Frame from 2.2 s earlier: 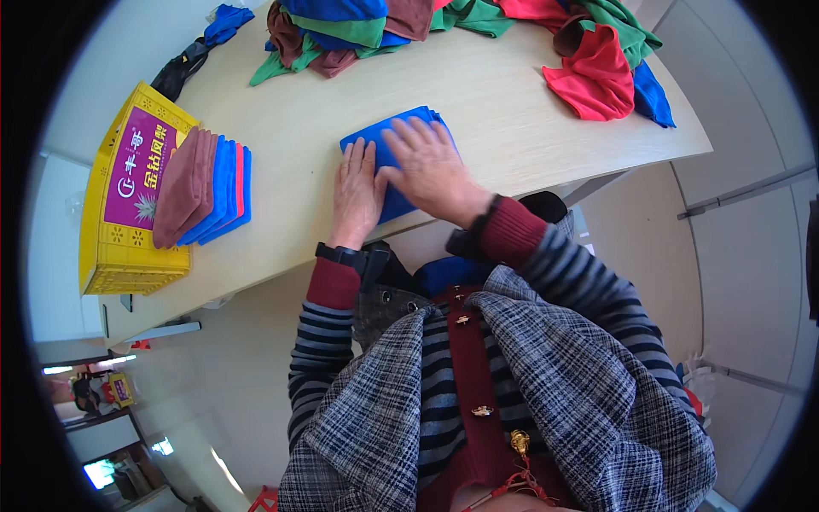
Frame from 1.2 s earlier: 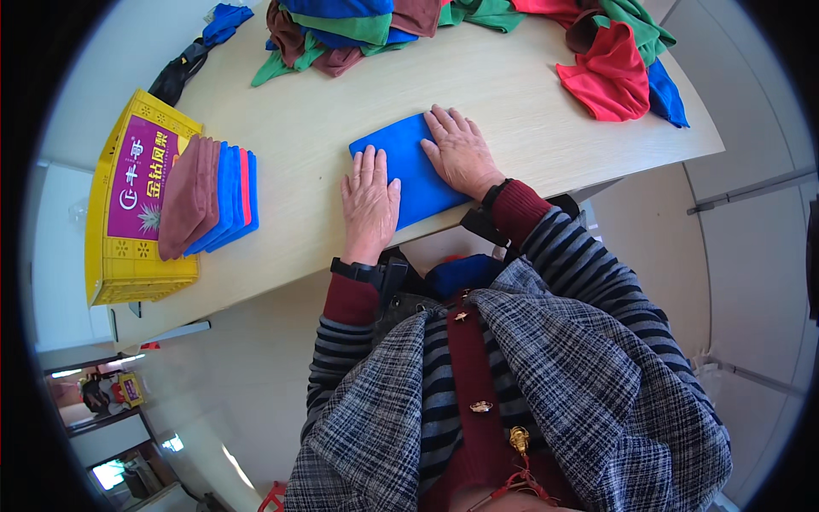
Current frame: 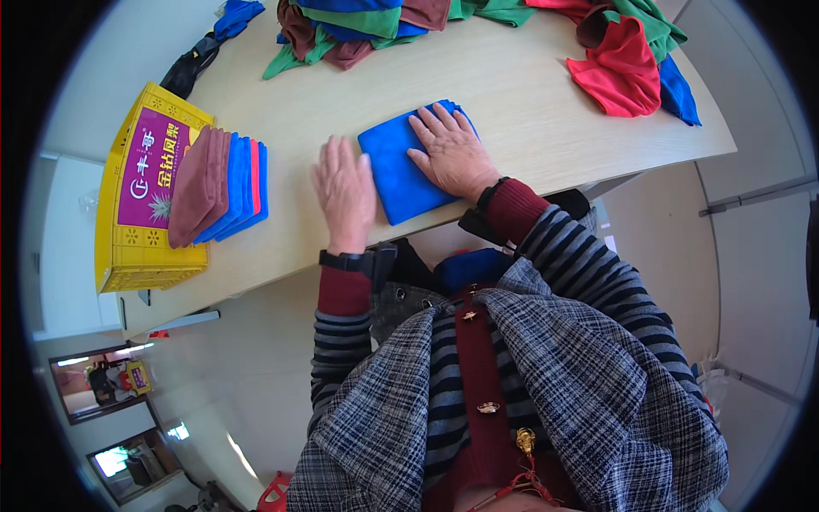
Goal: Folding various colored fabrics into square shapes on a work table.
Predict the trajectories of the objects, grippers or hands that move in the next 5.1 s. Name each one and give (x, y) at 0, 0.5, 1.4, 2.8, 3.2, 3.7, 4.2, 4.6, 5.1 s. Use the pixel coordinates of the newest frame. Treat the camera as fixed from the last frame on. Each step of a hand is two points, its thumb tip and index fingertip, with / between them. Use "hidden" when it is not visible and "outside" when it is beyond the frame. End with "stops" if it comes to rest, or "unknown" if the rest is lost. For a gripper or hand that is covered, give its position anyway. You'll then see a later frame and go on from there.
folded blue cloth: (422, 160) (421, 160) (424, 167) (435, 163) (432, 163) (431, 161) (438, 166) (428, 175) (432, 175)
left hand: (372, 160)/(350, 140) (414, 163)/(390, 135) (387, 167)/(366, 150) unknown

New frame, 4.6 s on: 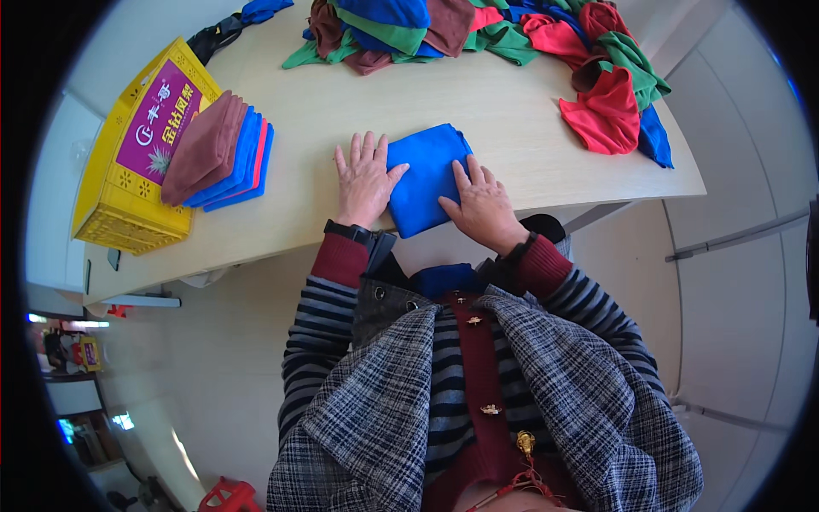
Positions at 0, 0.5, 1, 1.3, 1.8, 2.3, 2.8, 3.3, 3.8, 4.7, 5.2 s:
folded blue cloth: (426, 179) (431, 181) (430, 181) (431, 179) (424, 181) (424, 190) (382, 236) (176, 115) (195, 133) (178, 150) (178, 150)
red cloth: (605, 114) (605, 114) (605, 114) (605, 114) (605, 114) (605, 114) (605, 114) (605, 114) (605, 114) (605, 114) (559, 119)
left hand: (403, 166)/(383, 136) (422, 194)/(406, 161) unknown
right hand: (445, 195)/(461, 160) (419, 177)/(421, 147) (418, 176)/(421, 145) (404, 183)/(407, 150) (424, 169)/(429, 137) (441, 165)/(451, 135) (418, 198)/(418, 165) (455, 184)/(456, 158) (452, 185)/(453, 158) (562, 137)/(566, 131) (524, 131)/(527, 129)

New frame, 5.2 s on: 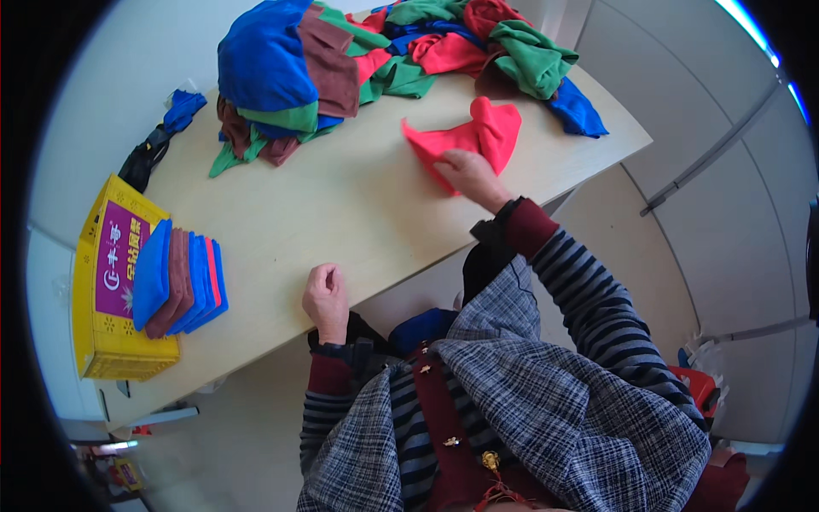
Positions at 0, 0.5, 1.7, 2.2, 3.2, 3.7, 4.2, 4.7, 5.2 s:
red cloth: (468, 143) (377, 216) (332, 110) (340, 111) (355, 176) (337, 175) (327, 158) stops
left hand: (337, 268)/(335, 270) (325, 257)/(328, 254) (143, 148)/(154, 144) (137, 137)/(149, 132) (228, 313)/(230, 310) (256, 209)/(257, 214) (327, 179)/(324, 177) (328, 185)/(325, 181) (329, 185)/(328, 178)
right hand: (439, 168)/(442, 164) (368, 278)/(372, 271) (554, 5)/(547, 7) (539, 5)/(528, 7) (538, 141)/(536, 144) (417, 123)/(403, 122) (345, 173)/(329, 164) (345, 181)/(336, 174) (346, 183)/(328, 172)

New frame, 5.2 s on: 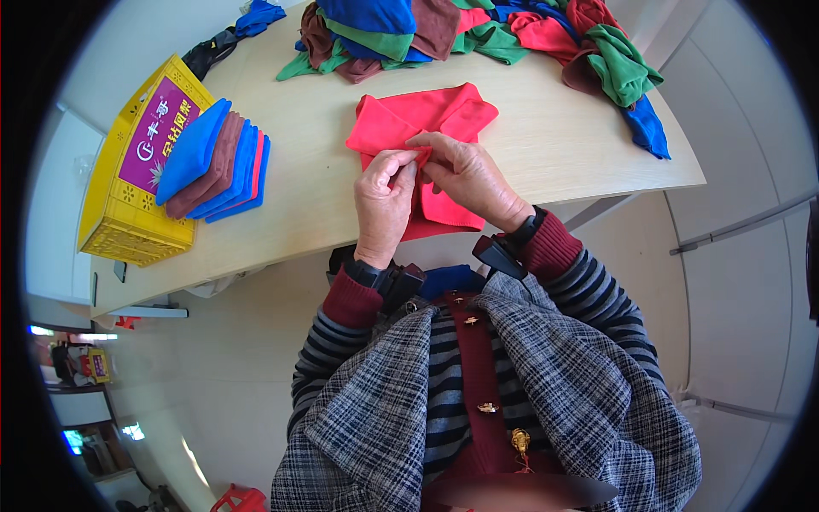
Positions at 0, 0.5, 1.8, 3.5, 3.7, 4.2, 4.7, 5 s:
red cloth: (424, 141) (417, 161) (405, 106) (392, 133) (384, 95) (359, 138) (423, 154) (426, 155)
left hand: (412, 162)/(414, 154) (433, 230)/(423, 220) (243, 121)/(233, 117) (280, 158)/(280, 161) (233, 119)/(233, 117) (234, 37)/(235, 36) (382, 135)/(385, 127) (355, 223)/(354, 211)
right hand: (428, 164)/(415, 148) (431, 117)/(424, 113) (575, 24)/(565, 17) (463, 20)/(458, 18) (502, 6)/(494, 4) (497, 99)/(488, 98) (507, 183)/(506, 185) (519, 179)/(520, 170)

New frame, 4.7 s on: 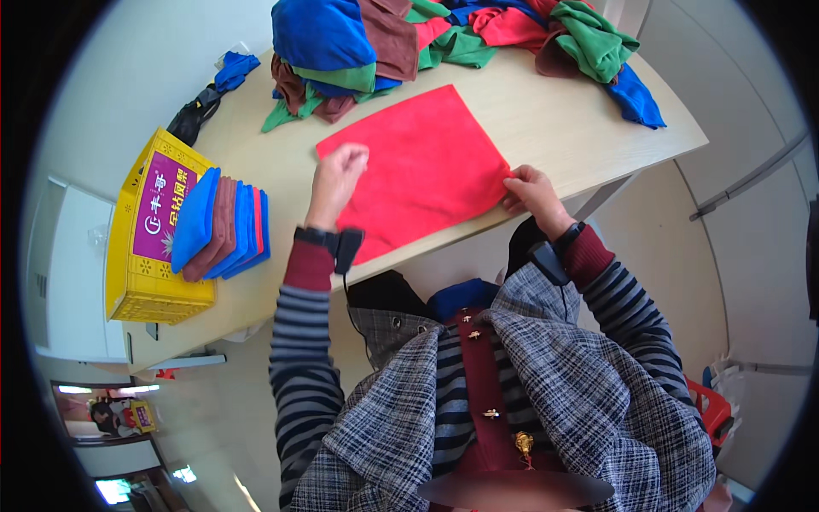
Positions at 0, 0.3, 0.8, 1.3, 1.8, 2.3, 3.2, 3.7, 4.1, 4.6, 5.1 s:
red cloth: (412, 169) (417, 168) (411, 171) (411, 173) (408, 171) (400, 159) (389, 113) (419, 171) (415, 187) stops
left hand: (365, 159)/(367, 150) (357, 252)/(353, 241) (359, 252)/(356, 249) (351, 246)/(350, 243) (369, 257)/(359, 244) (347, 236)/(342, 231) (235, 122)/(233, 122) (342, 253)/(342, 246) (349, 274)/(346, 267) (394, 228)/(381, 196) (392, 209)/(372, 180)
right hand: (506, 178)/(506, 182) (518, 172)/(518, 162) (525, 174)/(515, 170) (526, 172)/(515, 170) (528, 156)/(516, 151) (504, 121)/(498, 115) (513, 7)/(509, 2) (529, 191)/(527, 187) (531, 208)/(528, 203) (430, 212)/(430, 179) (449, 189)/(449, 153)

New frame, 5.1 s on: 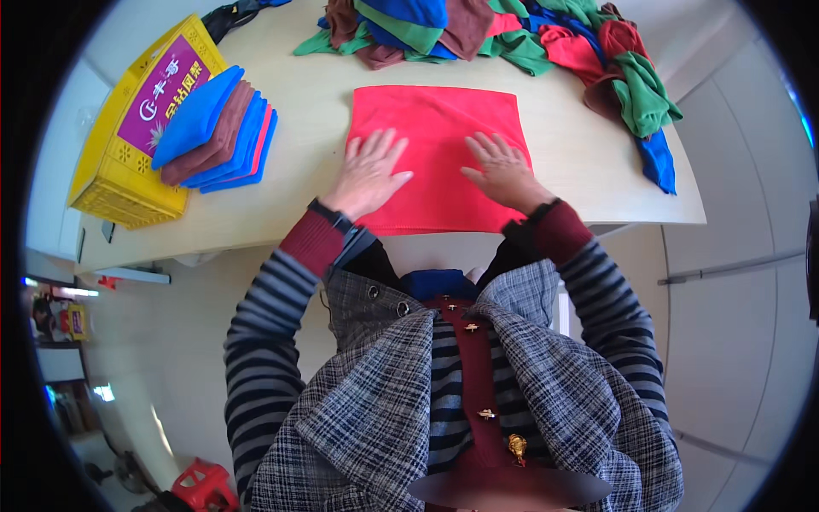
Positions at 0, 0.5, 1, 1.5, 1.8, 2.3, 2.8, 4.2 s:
left hand: (404, 174)/(392, 138) (394, 149)/(381, 119) (428, 128)/(423, 100) (385, 100)/(365, 86) (419, 105)/(410, 82) (385, 101)/(370, 83) (409, 159)/(398, 131) (411, 192)/(404, 159)
right hand: (467, 172)/(476, 139) (481, 135)/(492, 109) (432, 124)/(439, 98) (491, 104)/(504, 87) (446, 107)/(454, 85) (480, 106)/(492, 87) (442, 160)/(455, 129) (522, 181)/(535, 153)

